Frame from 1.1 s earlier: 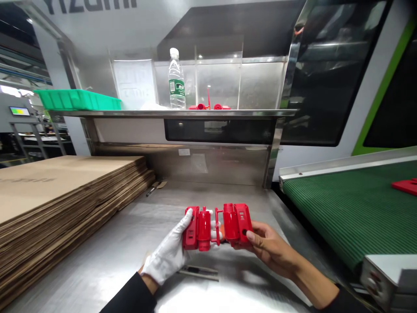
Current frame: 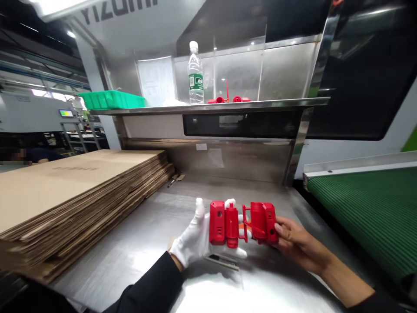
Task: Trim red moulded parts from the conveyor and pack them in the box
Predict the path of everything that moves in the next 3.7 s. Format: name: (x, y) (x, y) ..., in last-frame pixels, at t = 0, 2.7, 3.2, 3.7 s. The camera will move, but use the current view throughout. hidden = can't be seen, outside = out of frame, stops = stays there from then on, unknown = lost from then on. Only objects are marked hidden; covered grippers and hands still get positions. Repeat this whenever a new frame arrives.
red moulded plastic part: (263, 223) outside stops

